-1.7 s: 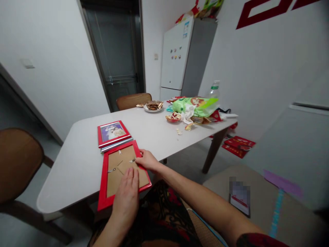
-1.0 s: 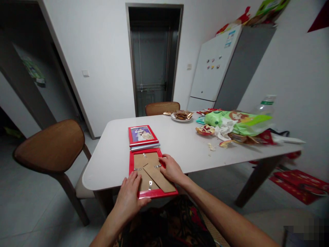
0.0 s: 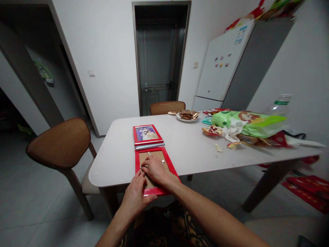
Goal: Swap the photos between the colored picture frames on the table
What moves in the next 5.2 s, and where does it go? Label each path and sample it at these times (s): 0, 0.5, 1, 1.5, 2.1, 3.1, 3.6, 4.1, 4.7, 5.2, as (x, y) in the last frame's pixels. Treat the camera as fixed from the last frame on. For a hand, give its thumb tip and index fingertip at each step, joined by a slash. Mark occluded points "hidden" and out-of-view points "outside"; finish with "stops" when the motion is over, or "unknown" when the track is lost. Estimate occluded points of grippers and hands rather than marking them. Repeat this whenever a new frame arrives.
red picture frame: (154, 170) (153, 171) (154, 170) (154, 170) (153, 171) (155, 171) (160, 172) stops
brown frame backing board: (154, 169) (152, 171) (153, 170) (153, 170) (154, 170) (115, 173) (119, 172) (106, 172) stops
photo of couple with red dress: hidden hidden hidden hidden hidden (155, 170) (159, 171) (157, 166) (132, 171) (136, 172)
left hand: (153, 197)/(149, 186) (153, 198)/(147, 190) (153, 198)/(148, 189) (153, 198)/(147, 190) (152, 197)/(148, 184) (107, 173)/(106, 166) (114, 175)/(113, 167) (168, 187)/(168, 170) (124, 180)/(118, 170) (126, 184)/(124, 177)

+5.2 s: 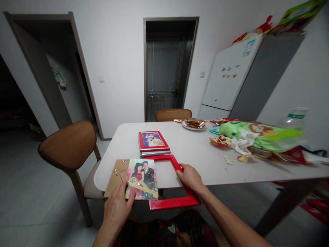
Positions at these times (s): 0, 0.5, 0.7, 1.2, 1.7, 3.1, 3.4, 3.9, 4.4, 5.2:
brown frame backing board: (119, 176) (119, 176) (119, 176) (119, 176) (119, 176) (119, 176) (119, 176) (125, 178) (129, 176) (170, 177)
photo of couple with red dress: (142, 178) (142, 178) (142, 178) (141, 173) (140, 162) (164, 180) (165, 179) (165, 180) (166, 178) hidden
left hand: (132, 191)/(129, 182) (139, 202)/(142, 183) (139, 200)/(144, 181) (137, 190)/(144, 176) (130, 172)/(133, 168) (161, 192)/(164, 180) (156, 190)/(159, 177) (119, 197)/(124, 181) (127, 193)/(133, 181) (172, 206)/(170, 188)
right hand: (179, 170)/(178, 166) (179, 170)/(178, 166) (179, 170)/(178, 167) (176, 170)/(175, 162) (160, 172)/(156, 171) (173, 168)/(173, 168) (173, 169)/(173, 163) (164, 171)/(162, 166) (134, 190)/(133, 173) (186, 194)/(176, 178)

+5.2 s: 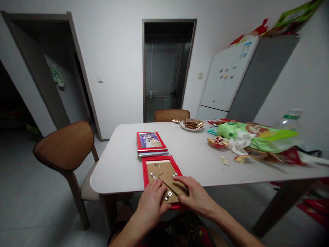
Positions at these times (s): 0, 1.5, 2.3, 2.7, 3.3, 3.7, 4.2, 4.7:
left hand: (168, 208)/(167, 189) (161, 210)/(158, 190) (160, 210)/(158, 190) (159, 210)/(158, 185) (158, 213)/(157, 187) (159, 214)/(156, 187) (160, 214)/(157, 196) (160, 209)/(164, 194)
right hand: (183, 196)/(172, 179) (173, 174)/(171, 176) (166, 201)/(162, 200) (162, 184)/(156, 178) (153, 177)/(148, 175) (155, 168)/(152, 166) (155, 160)/(157, 160) (179, 160)/(176, 160)

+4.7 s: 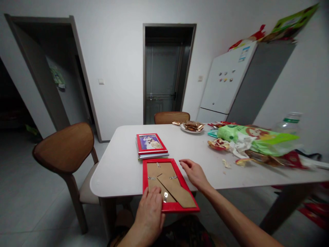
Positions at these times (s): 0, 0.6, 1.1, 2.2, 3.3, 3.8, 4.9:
red picture frame: (165, 183) (171, 166) (196, 166) stops
photo of couple with red dress: hidden (174, 165) (196, 165) stops
red picture frame: (151, 143) (151, 143) (151, 143) (151, 142) (169, 192) (156, 182) (155, 182)
brown frame backing board: hidden hidden hidden hidden (169, 190) (156, 182) (154, 181)
left hand: (162, 213)/(166, 198) (170, 183)/(155, 166) (188, 184)/(184, 168) (152, 160)/(150, 160) (171, 227)/(179, 206) (161, 210)/(168, 195) (152, 215)/(151, 198)
right hand: (180, 163)/(177, 163) (181, 170)/(179, 163) (204, 161)/(203, 159) (152, 158)/(150, 148) (184, 175)/(183, 165) (170, 179)/(166, 172) (150, 177)/(148, 174)

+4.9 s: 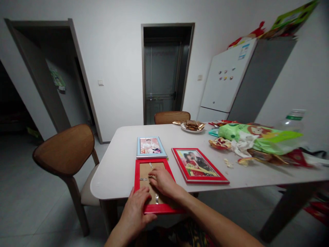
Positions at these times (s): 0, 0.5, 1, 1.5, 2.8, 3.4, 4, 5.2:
brown frame backing board: (155, 183) (155, 183) (155, 184) (155, 182) (155, 180) (118, 180) (119, 183) (113, 180)
purple wedding photo with cream backing paper: hidden hidden hidden hidden hidden (155, 183) (159, 185) (135, 186)
left hand: (153, 218)/(152, 200) (153, 217)/(152, 200) (154, 219)/(152, 200) (153, 217)/(153, 199) (153, 206)/(147, 183) (109, 186)/(109, 177) (127, 190)/(125, 178) (122, 198)/(121, 190)
right hand: (151, 179)/(149, 176) (144, 174)/(144, 175) (150, 169)/(148, 168) (159, 198)/(151, 197) (163, 187)/(159, 178) (168, 178)/(166, 170) (174, 177)/(175, 165) (174, 178)/(173, 173)

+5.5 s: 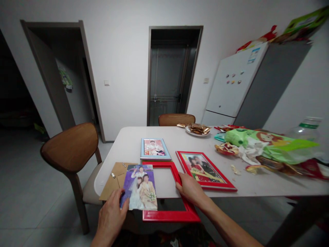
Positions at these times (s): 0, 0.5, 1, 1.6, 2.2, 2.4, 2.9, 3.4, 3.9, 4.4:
brown frame backing board: (117, 180) (117, 180) (117, 180) (117, 180) (117, 180) (117, 180) (117, 180) (117, 180) (122, 181) (127, 175)
purple wedding photo with cream backing paper: (140, 187) (141, 186) (140, 185) (130, 164) (170, 183) (169, 184) (164, 185) stops
left hand: (126, 198)/(126, 191) (133, 205)/(135, 191) (135, 207)/(144, 192) (121, 175)/(122, 169) (150, 193)/(148, 179) (155, 205)/(154, 189) (155, 209)/(155, 194) (160, 210)/(162, 197) (109, 201)/(117, 186) (122, 194)/(122, 182)
right hand: (178, 181)/(178, 178) (178, 181)/(178, 177) (178, 181)/(178, 177) (166, 178)/(163, 172) (180, 168)/(172, 166) (178, 171)/(171, 169) (170, 169)/(169, 171) unknown

